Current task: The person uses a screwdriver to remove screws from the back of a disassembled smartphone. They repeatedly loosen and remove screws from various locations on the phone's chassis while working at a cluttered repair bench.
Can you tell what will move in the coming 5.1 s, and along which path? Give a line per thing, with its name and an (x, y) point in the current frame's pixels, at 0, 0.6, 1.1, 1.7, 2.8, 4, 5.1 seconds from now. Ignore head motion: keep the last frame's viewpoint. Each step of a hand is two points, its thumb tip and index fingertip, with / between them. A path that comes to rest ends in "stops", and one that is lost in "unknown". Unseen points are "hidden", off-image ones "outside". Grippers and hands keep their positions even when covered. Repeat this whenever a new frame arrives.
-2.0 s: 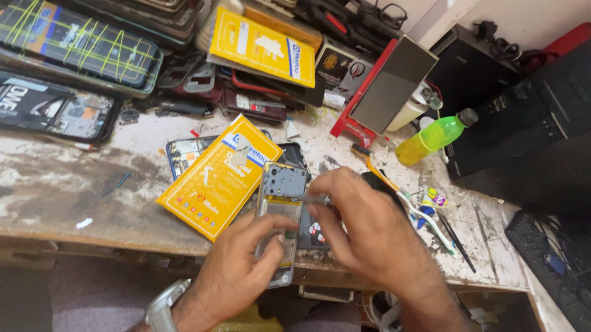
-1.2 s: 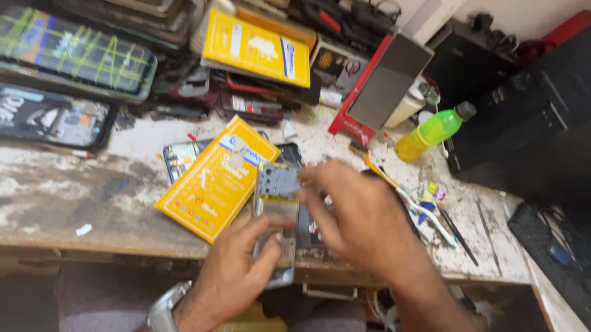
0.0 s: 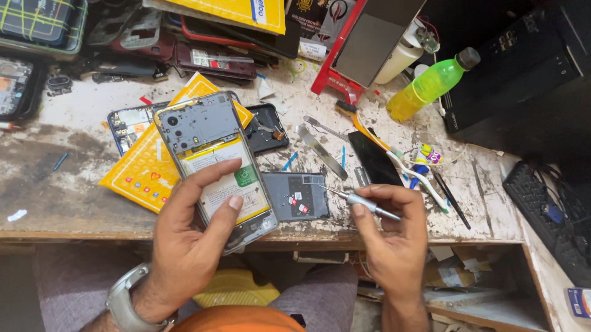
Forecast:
opened smartphone with exposed battery: (216, 172) (220, 171) (229, 176) (231, 176) (229, 180) (234, 181) (216, 165)
silver precision screwdriver: (362, 203) (350, 203) (310, 212) (308, 213) (327, 220) (301, 207) (324, 228)
left hand: (235, 201)/(234, 166) (237, 199)/(239, 167) (252, 205)/(253, 190) (245, 199)/(247, 192) (240, 194)/(241, 190) (244, 198)/(249, 193) (236, 204)/(231, 153)
right hand: (358, 207)/(375, 192) (342, 206)/(358, 193) (306, 220)/(329, 205) (307, 222)/(328, 210) (328, 228)/(355, 226) (301, 220)/(318, 212) (321, 238)/(337, 234)

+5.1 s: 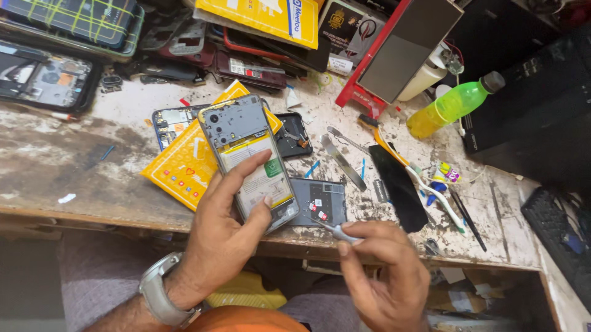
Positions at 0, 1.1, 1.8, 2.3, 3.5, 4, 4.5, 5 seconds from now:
opened smartphone with exposed battery: (248, 164) (249, 165) (250, 161) (247, 167) (247, 162) (243, 163) (245, 164) (257, 174)
silver precision screwdriver: (345, 234) (319, 218) (326, 216) (320, 229) (324, 226) (369, 209) (343, 206) (349, 210)
left hand: (263, 203)/(263, 154) (264, 204)/(268, 157) (264, 201)/(265, 153) (263, 202)/(263, 153) (261, 203)/(259, 150) (259, 195)/(257, 154) (260, 196)/(258, 154) (273, 198)/(279, 183)
right hand: (342, 244)/(359, 241) (321, 246)/(324, 228) (322, 224)/(334, 203) (316, 252)/(316, 227) (319, 240)/(330, 227) (361, 211)/(377, 200) (334, 208)/(343, 197) (344, 215)/(365, 203)

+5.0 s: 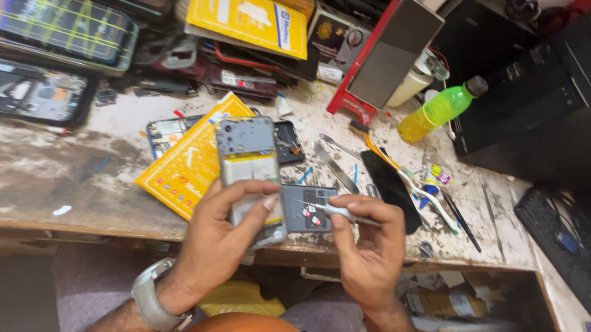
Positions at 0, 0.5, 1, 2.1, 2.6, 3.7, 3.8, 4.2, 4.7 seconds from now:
opened smartphone with exposed battery: (251, 182) (255, 185) (257, 186) (258, 187) (257, 188) (268, 198) (272, 199) (256, 190) (252, 169)
silver precision screwdriver: (342, 213) (323, 217) (322, 218) (322, 220) (323, 221) (361, 200) (362, 197) (377, 201) (381, 212)
left hand: (268, 205)/(273, 190) (274, 209)/(274, 202) (274, 212)/(274, 204) (274, 212)/(275, 203) (273, 212)/(274, 205) (269, 212)/(241, 140) (273, 215)/(238, 140) (252, 196)/(262, 162) (269, 207)/(256, 133)
right hand: (337, 219)/(356, 206) (321, 226)/(341, 215) (320, 228)/(341, 217) (320, 231)/(340, 220) (320, 231)/(343, 221) (356, 210)/(380, 197) (357, 208)/(382, 194) (372, 207)/(403, 199) (384, 217)/(410, 208)

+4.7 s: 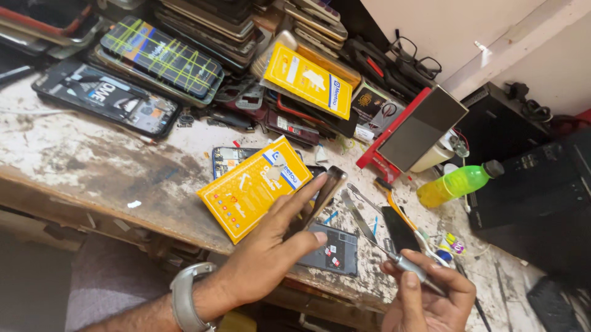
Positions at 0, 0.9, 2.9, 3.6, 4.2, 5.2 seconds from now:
opened smartphone with exposed battery: (314, 205) (297, 252) (333, 277) (360, 236) (333, 250) (314, 261)
silver precision screwdriver: (410, 267) hidden hidden (447, 279) (441, 281) (378, 250)
left hand: (322, 240)/(322, 176) (269, 243)/(284, 220) (331, 305)/(326, 237) (361, 269)/(355, 189) (350, 237)/(355, 222) (320, 263)/(335, 228)
right hand: (412, 272)/(438, 269) (410, 247)/(431, 243) unknown

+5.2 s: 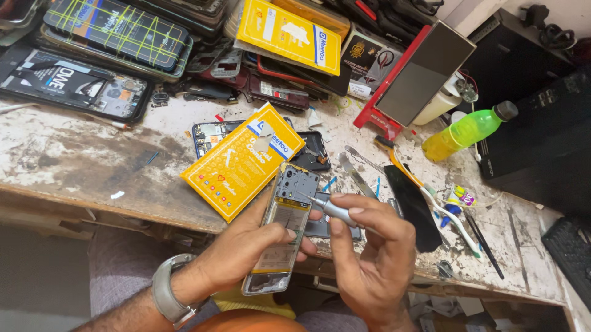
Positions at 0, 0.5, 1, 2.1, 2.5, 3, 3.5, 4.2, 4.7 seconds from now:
silver precision screwdriver: (338, 212) (327, 200) (326, 196) (332, 190) (331, 186) (325, 189) (336, 199) (320, 207) (320, 209)
left hand: (286, 232)/(303, 193) (288, 235)/(304, 194) (287, 234)/(305, 194) (285, 231)/(297, 180) (287, 232)/(301, 180) (288, 227)/(305, 183) stops
right hand: (333, 224)/(359, 211) (325, 213)/(344, 198) (324, 213)/(335, 188) (334, 209)/(341, 183) (339, 200)/(342, 180) (334, 198)/(329, 176) (338, 207)/(352, 194) (325, 213)/(336, 204) (316, 217)/(324, 200)

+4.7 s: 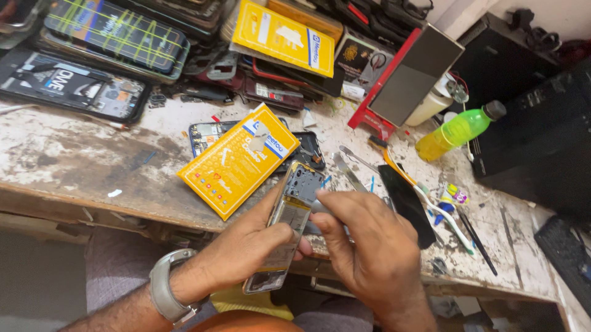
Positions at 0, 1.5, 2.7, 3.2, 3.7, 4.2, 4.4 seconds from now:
opened smartphone with exposed battery: (285, 227) (271, 212) (286, 203) (286, 201) (286, 201) (263, 170) (264, 169)
silver precision screwdriver: (319, 207) (350, 228) (352, 227) (348, 229) (347, 228) (340, 235) (335, 233)
left hand: (289, 232)/(304, 187) (276, 237)/(250, 162) (299, 215)/(301, 211) (297, 216)/(299, 212) (297, 215)/(302, 199) (277, 203)/(274, 149) (278, 202)/(274, 149)
right hand: (315, 215)/(323, 198) (347, 232)/(356, 221) (348, 234)/(370, 221) (344, 237)/(365, 224) (344, 236)/(367, 225) (338, 243)/(351, 231) (332, 240)/(344, 230)

